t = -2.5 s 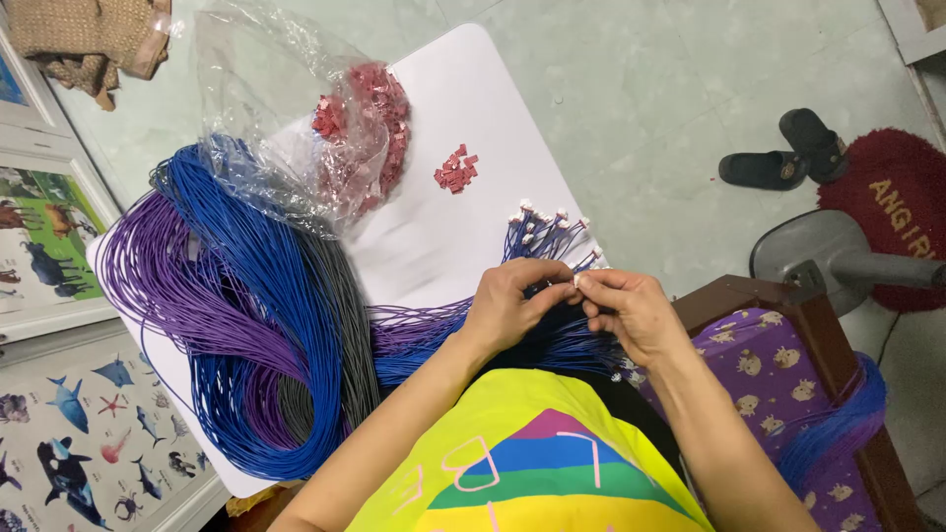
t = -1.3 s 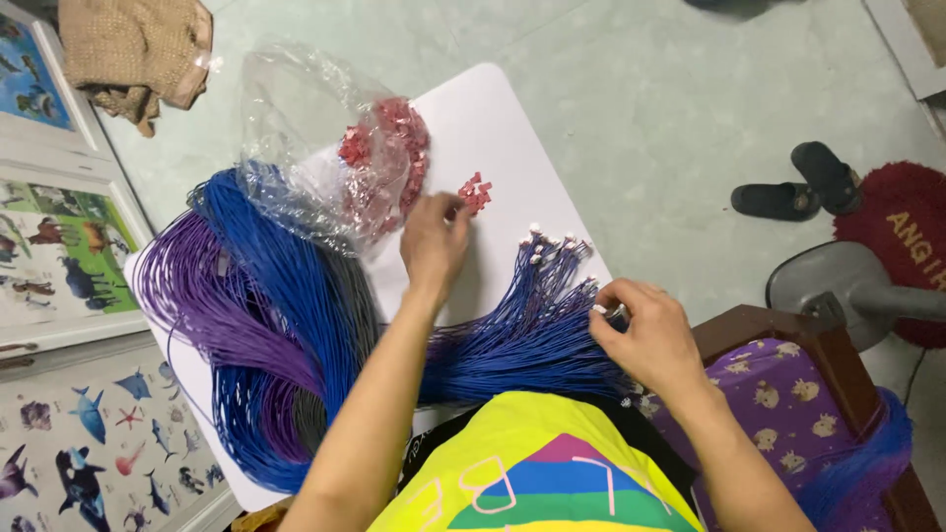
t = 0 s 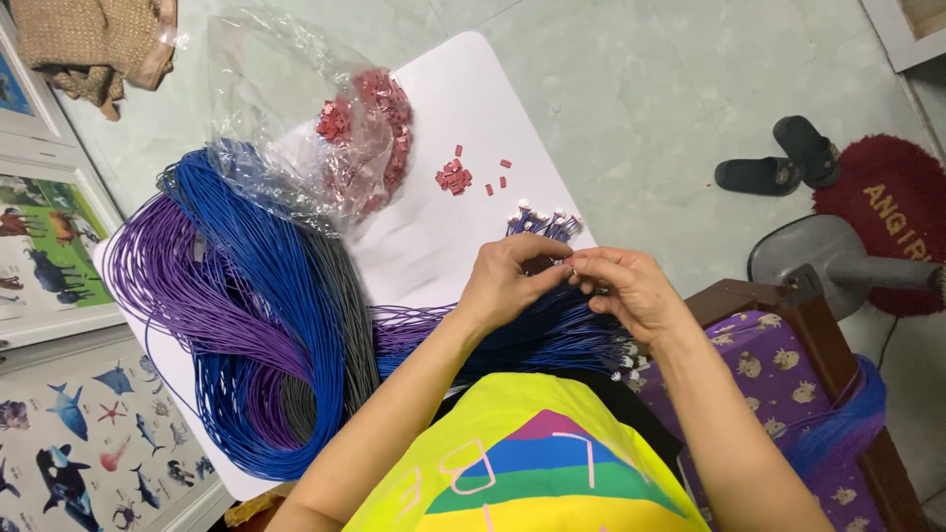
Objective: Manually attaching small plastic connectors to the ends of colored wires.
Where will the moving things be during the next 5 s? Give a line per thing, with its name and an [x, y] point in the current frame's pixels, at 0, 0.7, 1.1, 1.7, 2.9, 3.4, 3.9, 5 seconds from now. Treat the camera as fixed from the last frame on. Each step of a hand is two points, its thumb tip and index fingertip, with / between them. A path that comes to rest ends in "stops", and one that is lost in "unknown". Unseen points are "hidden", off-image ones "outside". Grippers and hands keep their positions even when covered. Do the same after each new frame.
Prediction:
bundle of blue, purple and gray wires: [414, 337] [414, 337] [414, 337] [414, 337] [414, 337] [414, 337] [407, 327] [413, 310]
wire with white connector: hidden hidden hidden [595, 268] [566, 262] [574, 267] [536, 218] hidden
left hand: [564, 268]/[564, 252] [567, 282]/[569, 269] [570, 283]/[577, 263] [476, 158]/[476, 155] [551, 271]/[553, 254] [557, 267]/[556, 254] [530, 223]/[528, 215] [555, 244]/[557, 227]
right hand: [581, 263]/[571, 265] [582, 273]/[572, 278] [582, 274]/[577, 285] [597, 273]/[596, 265] [579, 262]/[581, 252] [579, 266]/[577, 258] [565, 225]/[560, 209] [569, 232]/[561, 238]

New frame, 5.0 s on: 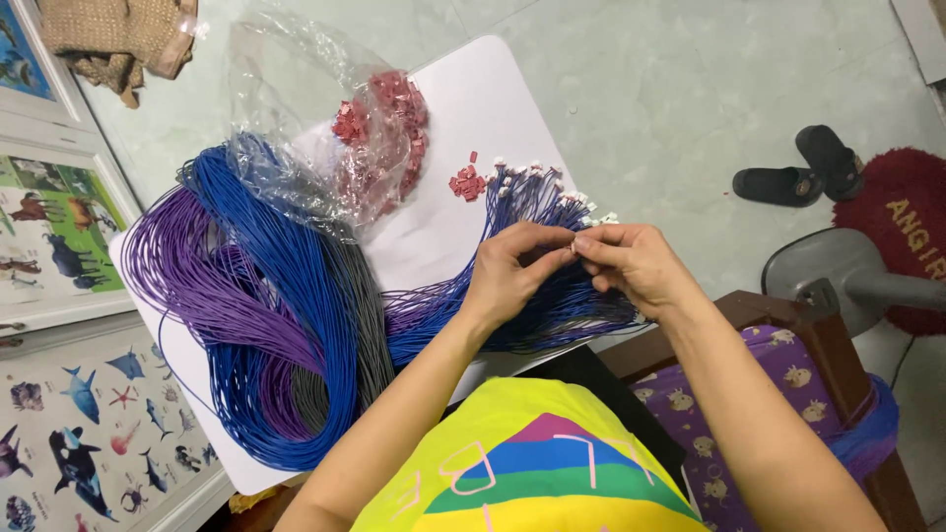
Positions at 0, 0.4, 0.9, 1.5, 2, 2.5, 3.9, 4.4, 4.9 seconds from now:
bundle of blue, purple and gray wires: [421, 318] [421, 318] [427, 320] [413, 313] [446, 318] [418, 319] [426, 319] [411, 314] [407, 314]
wire with white connector: [573, 245] [568, 246] [568, 245] [568, 226] hidden hidden hidden hidden hidden
wire with white connector: hidden hidden hidden hidden [567, 200] [581, 214] [584, 228] [533, 188] hidden
left hand: [567, 255]/[569, 237] [559, 255]/[562, 245] [558, 251]/[561, 237] [540, 230]/[540, 208] [463, 144]/[458, 143] [573, 244]/[571, 235] [574, 241]/[574, 224] [541, 194]/[535, 184] [538, 194]/[527, 180]
right hand: [581, 241]/[573, 247] [576, 240]/[568, 248] [576, 237]/[570, 248] [578, 225]/[572, 230] [577, 205]/[581, 197] [592, 215]/[589, 209] [593, 227]/[581, 237] [559, 194]/[568, 182] [561, 213]/[568, 201]

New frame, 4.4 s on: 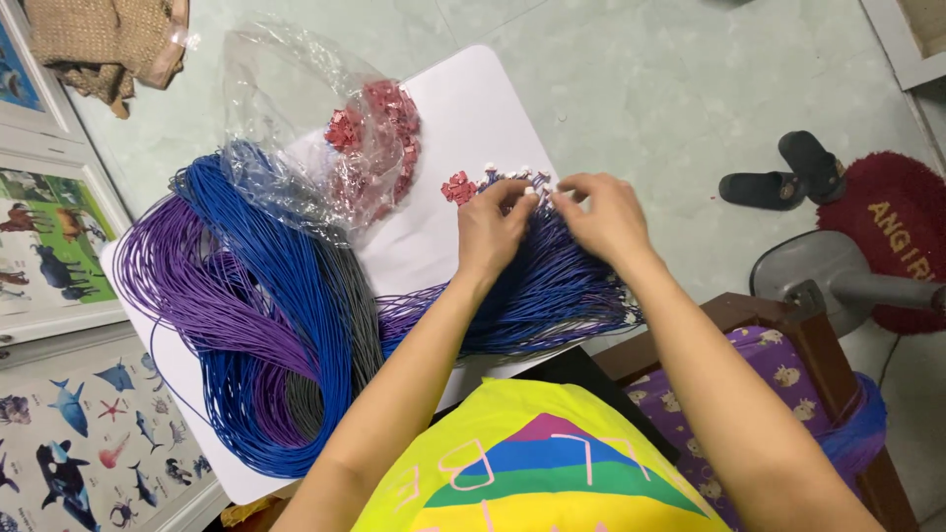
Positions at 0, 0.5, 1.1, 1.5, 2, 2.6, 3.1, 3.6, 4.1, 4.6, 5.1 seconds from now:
bundle of blue, purple and gray wires: [411, 318] [408, 318] [446, 321] [449, 322] [447, 325] [399, 321] [411, 318] stops
left hand: [537, 198]/[531, 188] [534, 198]/[523, 185] [466, 173]/[457, 167] [479, 176]/[475, 174] [463, 174]/[463, 167] [538, 237]/[538, 228] [544, 229]/[545, 212] [544, 232]/[546, 215] stops
right hand: [555, 198]/[563, 187] [557, 216]/[563, 205] [557, 217]/[572, 210] [558, 224]/[565, 218] [538, 222]/[545, 221] [549, 227]/[541, 227] [561, 221]/[553, 223] [559, 224]/[564, 198] [558, 223]/[554, 222] stops

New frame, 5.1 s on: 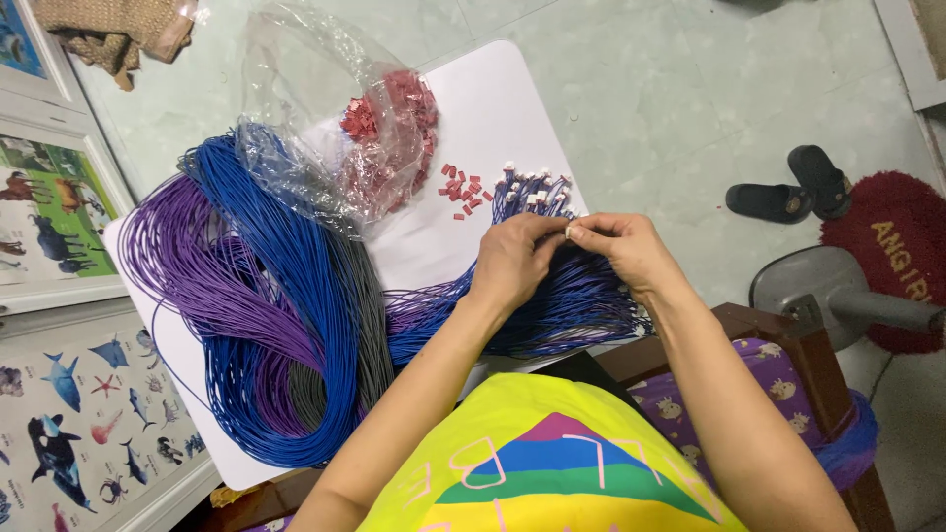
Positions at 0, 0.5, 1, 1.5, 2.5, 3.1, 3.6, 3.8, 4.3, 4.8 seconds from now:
bundle of blue, purple and gray wires: [420, 315] [417, 312] [410, 312] [447, 324] [413, 317] [423, 318] [422, 317] [420, 319] [452, 322] [469, 327]
wire with white connector: hidden hidden hidden [577, 217] [579, 243] [582, 242] [579, 245] [575, 246] hidden hidden
left hand: [563, 237]/[568, 220] [562, 239]/[566, 225] [560, 240]/[566, 223] [456, 204]/[455, 196] [568, 247]/[570, 234] [574, 252]/[576, 239] [569, 250]/[568, 238] [569, 251]/[572, 242] [466, 206]/[459, 199] [499, 223]/[499, 211]
right hand: [573, 232]/[567, 231] [579, 233]/[571, 234] [586, 222]/[585, 231] [576, 227]/[590, 222] [587, 240]/[593, 219] [587, 241]/[580, 252] [585, 242]/[578, 254] [581, 246]/[577, 253] [578, 230]/[592, 230] [579, 235]/[574, 229]

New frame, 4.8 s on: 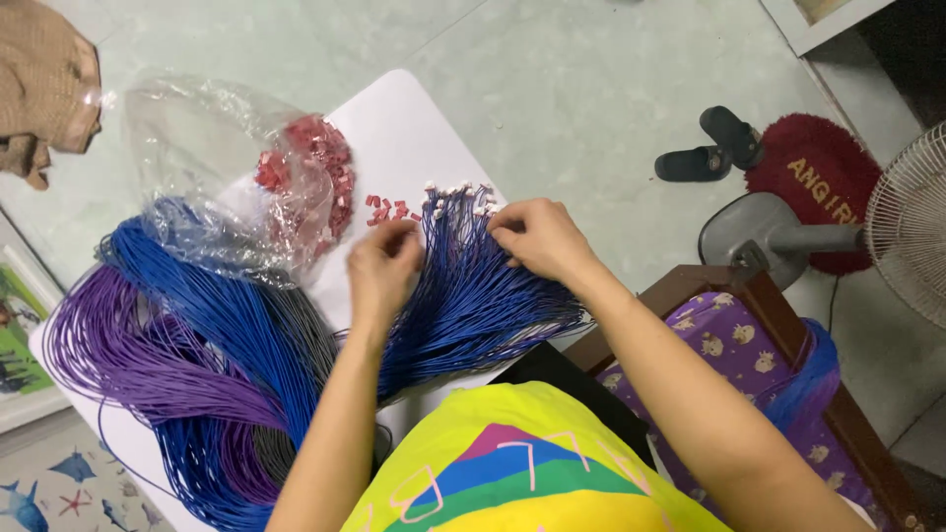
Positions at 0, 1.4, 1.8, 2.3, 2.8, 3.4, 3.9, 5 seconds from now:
bundle of blue, purple and gray wires: [414, 347] [372, 354] [371, 355] [371, 355] [370, 355] [362, 352] stops
wire with white connector: [489, 222] [496, 239] [495, 238] [493, 240] [492, 244] hidden hidden hidden
left hand: [419, 240]/[417, 229] [487, 246]/[488, 234] [484, 245]/[484, 233] [485, 250]/[485, 235] [490, 253]/[489, 235] [462, 223]/[448, 201] [463, 232]/[447, 221] [454, 229]/[430, 210]
right hand: [496, 233]/[491, 229] [504, 233]/[504, 245] [502, 231]/[501, 244] [500, 233]/[501, 246] [500, 239]/[502, 249] [504, 222]/[500, 214] [473, 228]/[479, 210] [472, 225]/[478, 206]

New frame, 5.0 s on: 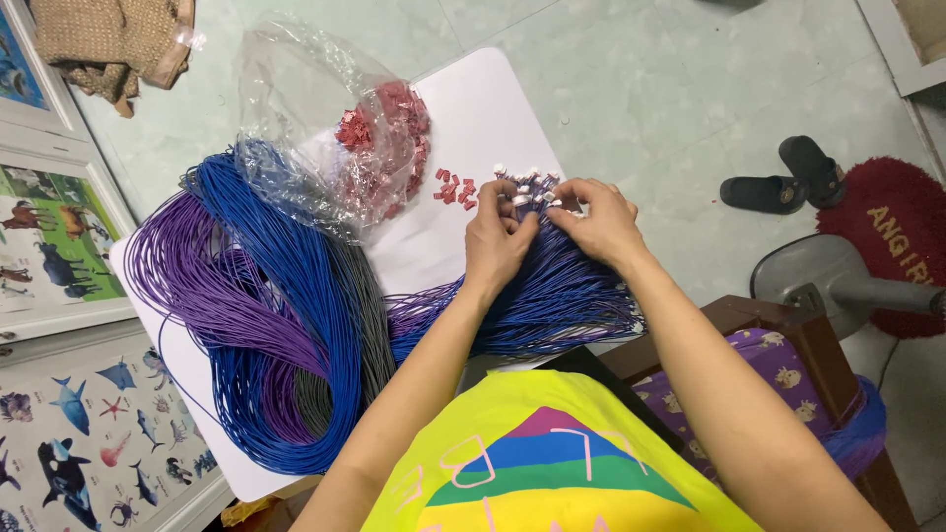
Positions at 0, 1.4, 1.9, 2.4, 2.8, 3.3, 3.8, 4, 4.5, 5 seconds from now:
bundle of blue, purple and gray wires: [420, 316] [421, 317] [460, 320] [422, 314] [411, 311] [408, 313] [413, 311] [412, 311] [419, 315] [421, 315]
left hand: [532, 215]/[512, 192] [542, 213]/[534, 206] [489, 193]/[481, 195] [542, 215]/[544, 212] [554, 230]/[559, 212] [550, 231]/[553, 218] [554, 232]/[557, 218] [549, 232]/[554, 214] [540, 208]/[533, 204] [544, 209]/[537, 203]
right hand: [550, 214]/[558, 198] [557, 244]/[561, 235] [561, 229]/[555, 216] [557, 226]/[554, 221] [565, 226]/[557, 217] [566, 227]/[573, 203] [570, 225]/[580, 216] [568, 224]/[574, 211] [567, 223]/[570, 211] [558, 227]/[568, 213]

